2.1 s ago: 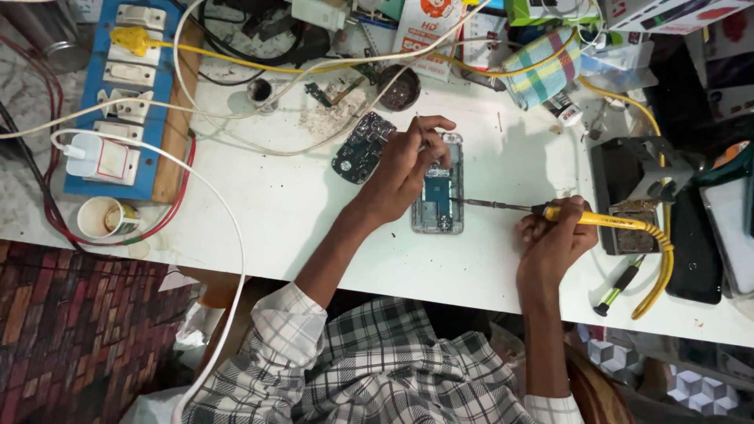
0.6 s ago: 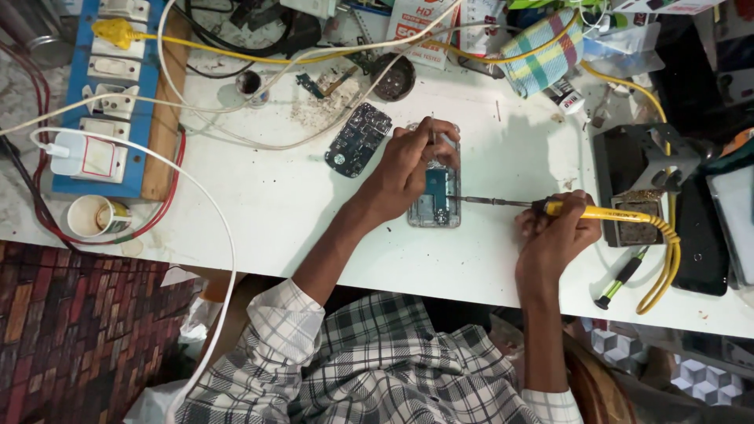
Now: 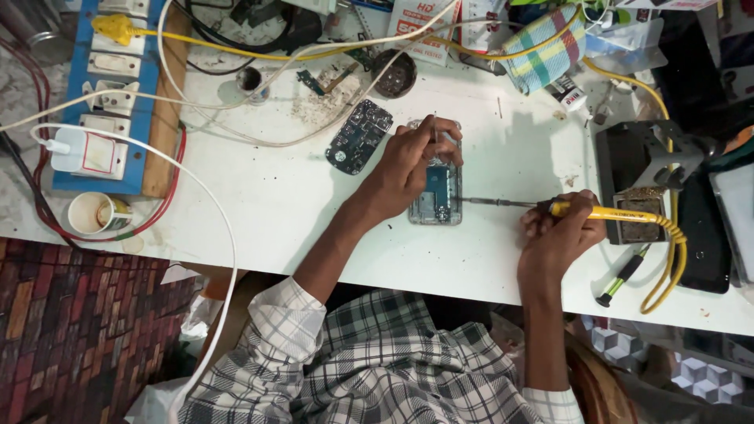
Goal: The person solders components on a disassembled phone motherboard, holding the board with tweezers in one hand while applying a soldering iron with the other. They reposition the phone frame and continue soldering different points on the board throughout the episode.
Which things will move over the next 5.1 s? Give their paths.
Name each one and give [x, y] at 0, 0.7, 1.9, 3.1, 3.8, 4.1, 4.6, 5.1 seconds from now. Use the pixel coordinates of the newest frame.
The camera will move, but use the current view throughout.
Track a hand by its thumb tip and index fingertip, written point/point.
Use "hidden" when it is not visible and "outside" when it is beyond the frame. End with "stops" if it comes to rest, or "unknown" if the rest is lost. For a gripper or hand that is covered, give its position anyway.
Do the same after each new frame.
left hand: [432, 142]/[449, 108] [432, 144]/[442, 108] [438, 139]/[450, 102] [434, 141]/[454, 101] [433, 140]/[450, 105] [433, 139]/[455, 99] [436, 138]/[449, 109] [433, 137]/[458, 132]

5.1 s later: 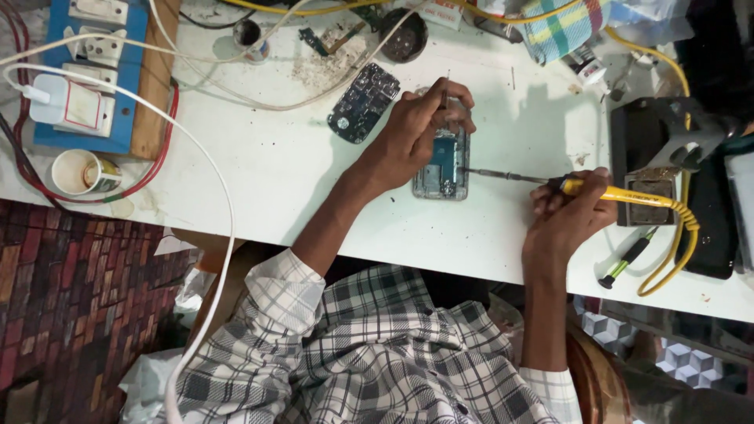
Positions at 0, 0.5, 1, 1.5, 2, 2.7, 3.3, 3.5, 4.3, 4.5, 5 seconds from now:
yellow soldering iron: [571, 186] [569, 171] [578, 184] [589, 183] [560, 170] [559, 165] [558, 173] [559, 176] [562, 183] stops
metal tweezers: [444, 99] [438, 87] [440, 93] [432, 88] [425, 87] [429, 82] [431, 89] [431, 88] [436, 90] [434, 86] [430, 82]
left hand: [439, 109]/[466, 103] [432, 114]/[464, 73] [447, 108]/[462, 102] [446, 98]/[459, 98] [434, 104]/[438, 98] [433, 105]/[448, 98] [435, 105]/[448, 101] [435, 111]/[449, 106] stops
right hand: [605, 170]/[582, 186] [603, 159]/[570, 165] [598, 179]/[577, 188] [624, 179]/[593, 181] [588, 157]/[560, 168] [587, 150]/[560, 165] [584, 156]/[561, 175] [585, 160]/[562, 178] [585, 170]/[565, 185] stops

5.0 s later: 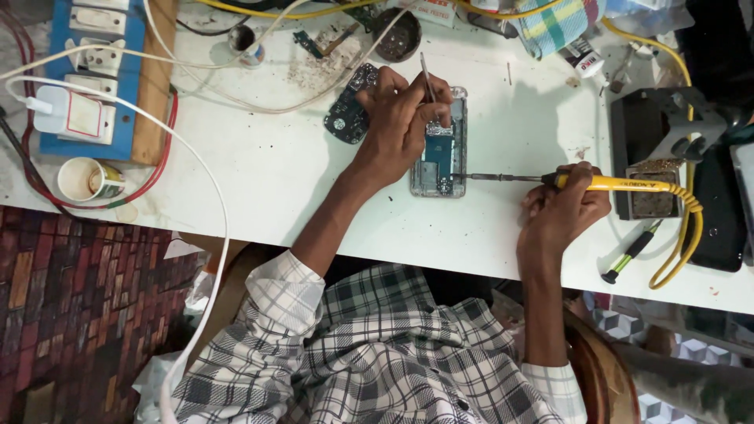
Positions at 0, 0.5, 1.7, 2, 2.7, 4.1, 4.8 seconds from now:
metal tweezers: [428, 80] [422, 81] [433, 81] [432, 80] [418, 79] [413, 88] [413, 86]

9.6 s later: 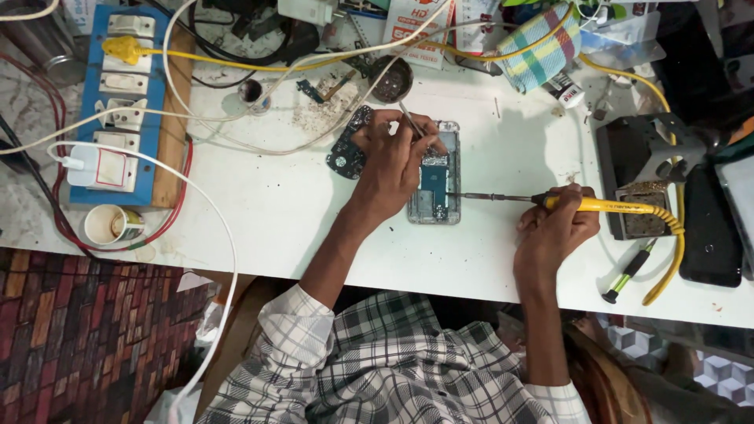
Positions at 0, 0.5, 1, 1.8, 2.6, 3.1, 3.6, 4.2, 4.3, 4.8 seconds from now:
metal tweezers: [413, 124] [416, 122] [420, 126] [424, 127] stops
left hand: [427, 142]/[430, 135] [432, 138]/[435, 132] [434, 143]/[437, 133] [438, 144]/[445, 139] [429, 144]/[438, 138] [430, 142]/[438, 132] [429, 146]/[440, 116] [428, 147]/[444, 115] [428, 149]/[440, 121] [428, 146]/[444, 128]

